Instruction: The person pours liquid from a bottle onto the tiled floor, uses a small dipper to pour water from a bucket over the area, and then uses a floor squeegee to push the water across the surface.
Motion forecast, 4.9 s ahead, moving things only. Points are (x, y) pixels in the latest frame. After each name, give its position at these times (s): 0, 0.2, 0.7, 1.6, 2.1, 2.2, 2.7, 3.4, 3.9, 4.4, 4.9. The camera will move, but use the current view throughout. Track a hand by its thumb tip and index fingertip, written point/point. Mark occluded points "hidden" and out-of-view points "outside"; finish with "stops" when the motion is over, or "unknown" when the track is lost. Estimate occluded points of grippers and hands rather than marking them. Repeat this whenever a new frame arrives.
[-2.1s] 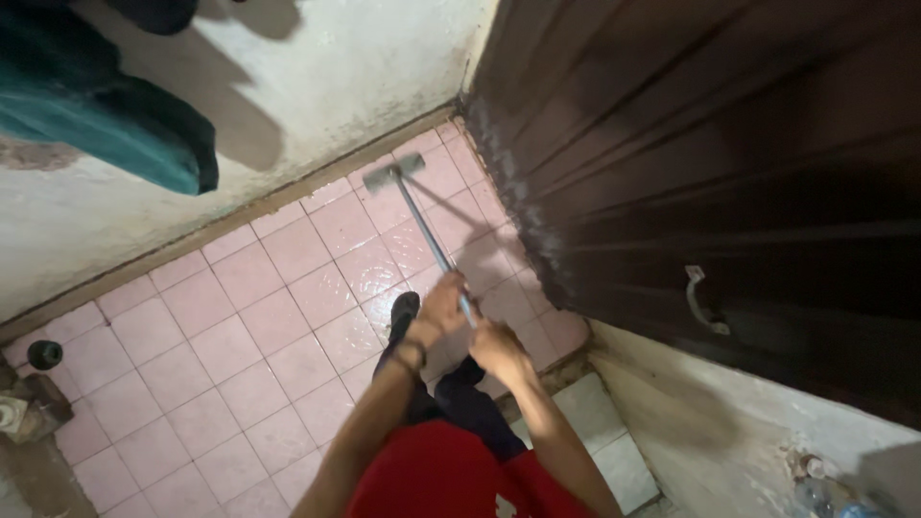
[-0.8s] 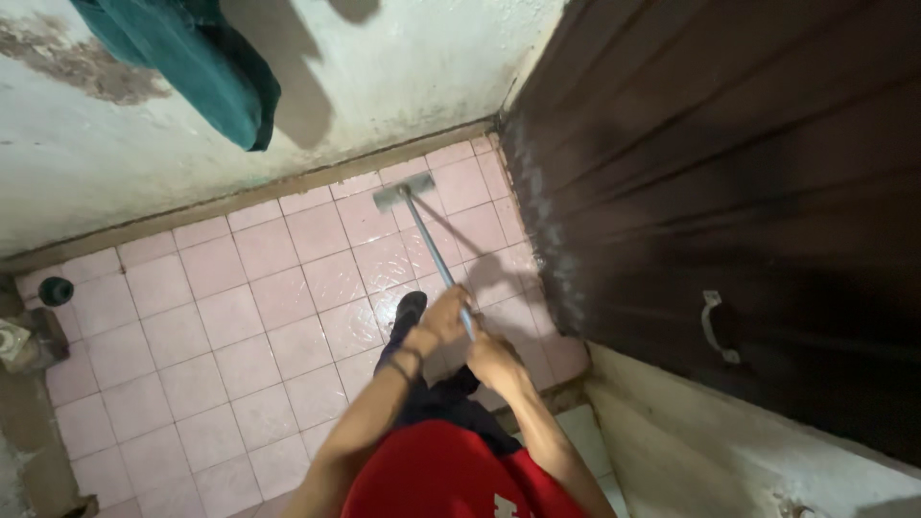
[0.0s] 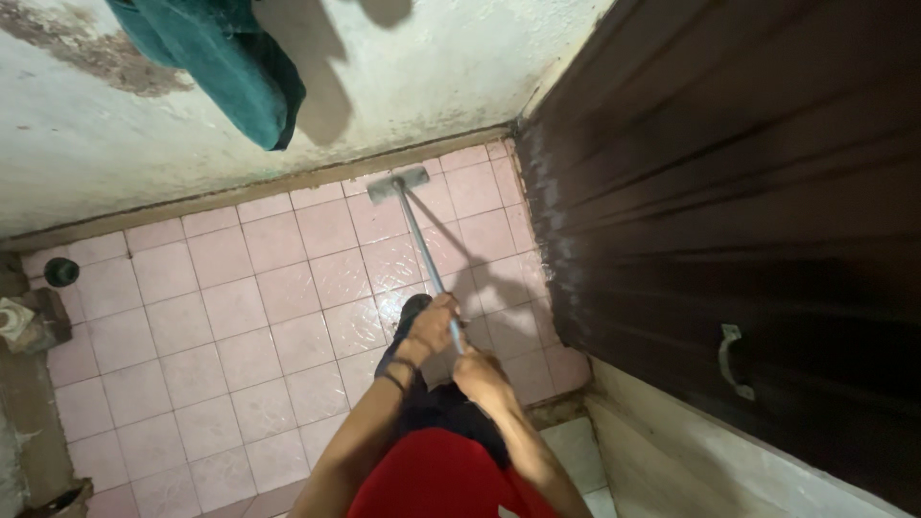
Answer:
long-handled grey floor squeegee: (420, 240) (419, 240) (433, 238) (496, 236) (505, 262) (519, 263) (534, 224) (548, 216) (558, 223) (566, 237) (569, 235)
left hand: (462, 328)/(456, 319) (465, 324)/(458, 312) (473, 318)/(468, 306) (522, 318)/(517, 310) (531, 340)/(522, 327) (538, 342)/(534, 326) (538, 299)/(539, 290) (560, 297)/(559, 286) (569, 299)/(567, 284) (593, 317)/(585, 300) (595, 311)/(586, 301)
right hand: (460, 356)/(459, 324) (466, 359)/(465, 325) (472, 350)/(474, 319) (528, 353)/(524, 341) (526, 381)/(531, 356) (531, 369)/(539, 345) (547, 301)/(543, 294) (558, 304)/(562, 295) (579, 295)/(576, 290) (601, 318)/(596, 300) (603, 317)/(598, 299)

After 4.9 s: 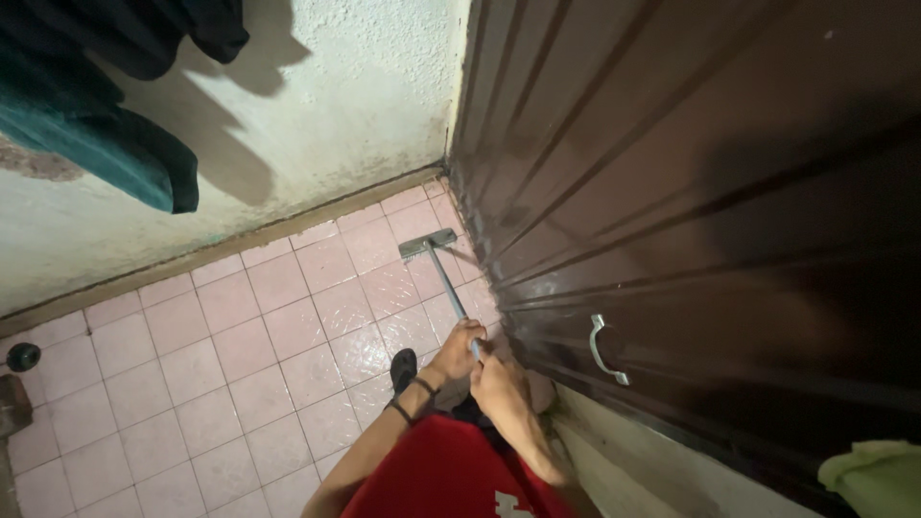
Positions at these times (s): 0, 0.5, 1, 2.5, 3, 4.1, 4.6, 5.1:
long-handled grey floor squeegee: (446, 282) (439, 283) (426, 285) (400, 265) (404, 276) (380, 301) (362, 307) (337, 304)
left hand: (488, 353)/(479, 345) (483, 351)/(469, 349) (479, 353)/(462, 350) (455, 330)/(442, 328) (463, 350)/(447, 335) (439, 363)/(430, 351) (423, 374)/(413, 365) (404, 354)/(399, 353)
right hand: (477, 363)/(475, 344) (469, 370)/(469, 346) (461, 369)/(462, 344) (439, 348)/(438, 326) (446, 355)/(441, 338) (420, 374)/(420, 358) (406, 385)/(411, 372) (390, 380)/(388, 354)

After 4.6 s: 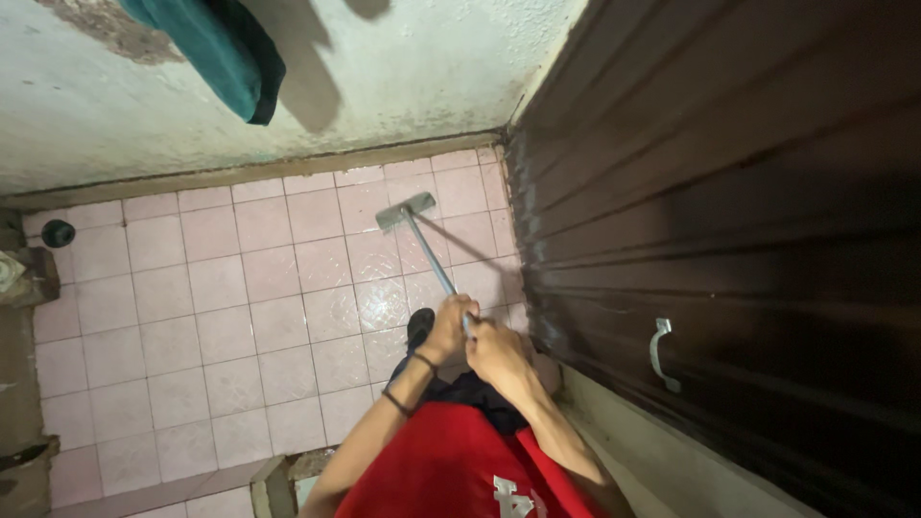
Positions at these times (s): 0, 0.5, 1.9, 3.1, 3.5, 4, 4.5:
long-handled grey floor squeegee: (432, 258) (406, 250) (376, 289) (386, 291) (395, 278) (407, 288) (300, 299)
left hand: (478, 334)/(470, 323) (460, 311)/(455, 309) (451, 344)/(443, 337) (467, 332)/(452, 331) (475, 306)/(466, 306) (493, 303)/(482, 306) (389, 313)/(379, 308)
right hand: (471, 341)/(474, 330) (455, 333)/(454, 308) (453, 355)/(438, 341) (463, 338)/(458, 329) (485, 321)/(466, 306) (498, 316)/(488, 313) (390, 323)/(378, 312)

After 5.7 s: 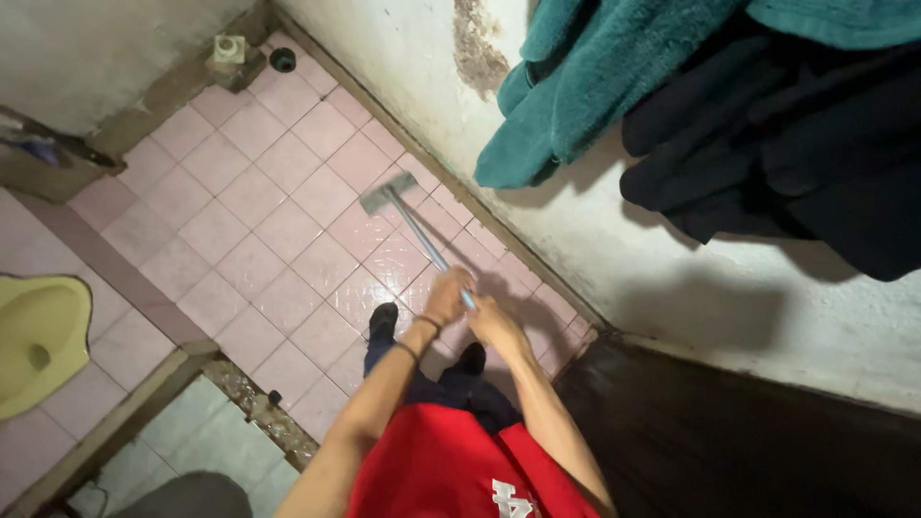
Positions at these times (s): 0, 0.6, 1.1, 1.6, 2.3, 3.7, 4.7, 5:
long-handled grey floor squeegee: (422, 239) (437, 269) (395, 213) (389, 222) (405, 232) (467, 249) (407, 194) (408, 199)
left hand: (477, 301)/(469, 290) (495, 337)/(488, 324) (443, 277)/(443, 261) (442, 296)/(444, 281) (457, 314)/(453, 305) (516, 316)/(515, 303) (465, 262)/(464, 254) (466, 266)/(462, 260)
right hand: (474, 313)/(465, 300) (499, 354)/(494, 339) (445, 283)/(449, 280) (450, 310)/(451, 300) (453, 321)/(458, 319) (528, 334)/(525, 315) (473, 274)/(472, 269) (471, 275)/(471, 268)

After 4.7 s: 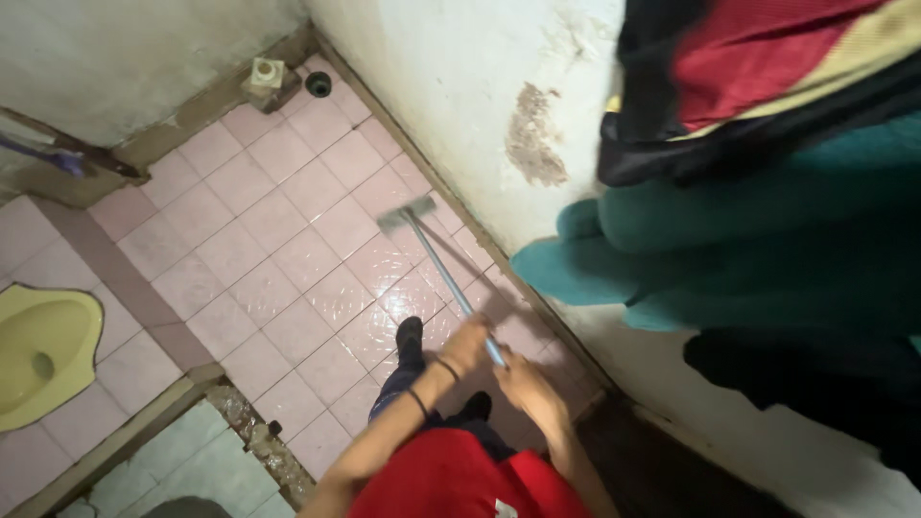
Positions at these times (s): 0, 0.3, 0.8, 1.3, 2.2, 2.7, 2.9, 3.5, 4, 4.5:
long-handled grey floor squeegee: (442, 269) (442, 274) (436, 285) (464, 342) (425, 347) (389, 339) (364, 306) (330, 287) (317, 303) (306, 268)
left hand: (491, 344)/(491, 336) (493, 349)/(489, 342) (485, 352)/(482, 348) (517, 405)/(509, 398) (485, 396)/(474, 395) (460, 403)/(445, 400) (424, 367)/(432, 361) (403, 345)/(399, 341) (388, 367)/(382, 361) (379, 328)/(365, 316)
right hand: (501, 367)/(500, 358) (498, 367)/(498, 356) (490, 379)/(493, 369) (525, 443)/(519, 426) (478, 434)/(484, 421) (443, 438)/(448, 428) (419, 390)/(425, 388) (384, 370)/(397, 365) (366, 393)/(374, 381) (351, 350)/(363, 346)

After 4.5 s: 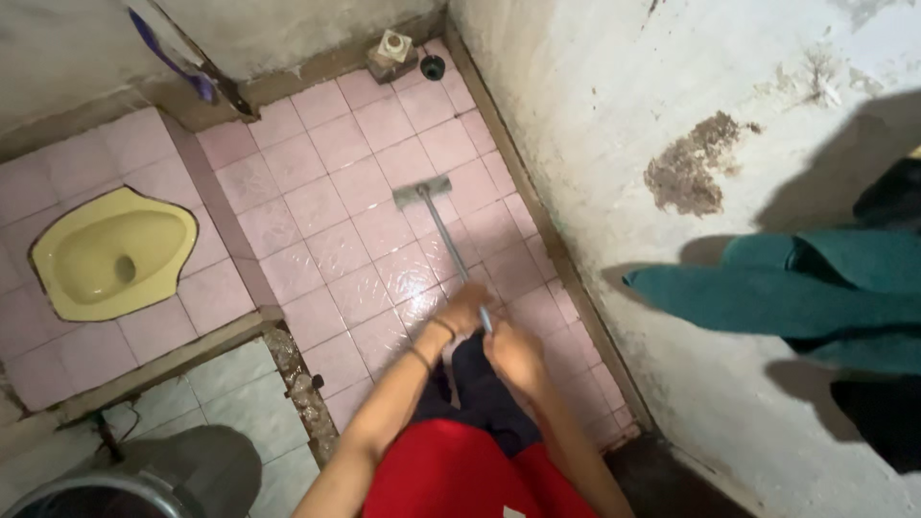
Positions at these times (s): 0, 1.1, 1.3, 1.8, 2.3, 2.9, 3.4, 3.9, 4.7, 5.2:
long-handled grey floor squeegee: (449, 245) (444, 193) (452, 202) (441, 194) (436, 205) (406, 198) (377, 188) (368, 168) (369, 170) (380, 161)
left hand: (499, 318)/(486, 304) (481, 251)/(471, 256) (492, 262)/(483, 263) (490, 251)/(478, 253) (492, 258)/(476, 263) (459, 255)/(455, 245) (431, 248)/(418, 249) (422, 234)/(420, 236) (418, 248)/(406, 243) (413, 207)/(411, 223)
right hand: (488, 334)/(494, 332) (467, 270)/(471, 258) (479, 271)/(481, 260) (477, 259)/(481, 255) (479, 273)/(480, 263) (437, 251)/(444, 250) (411, 253)/(414, 252) (390, 238)/(397, 235) (377, 238)/(377, 242) (397, 230)/(404, 233)

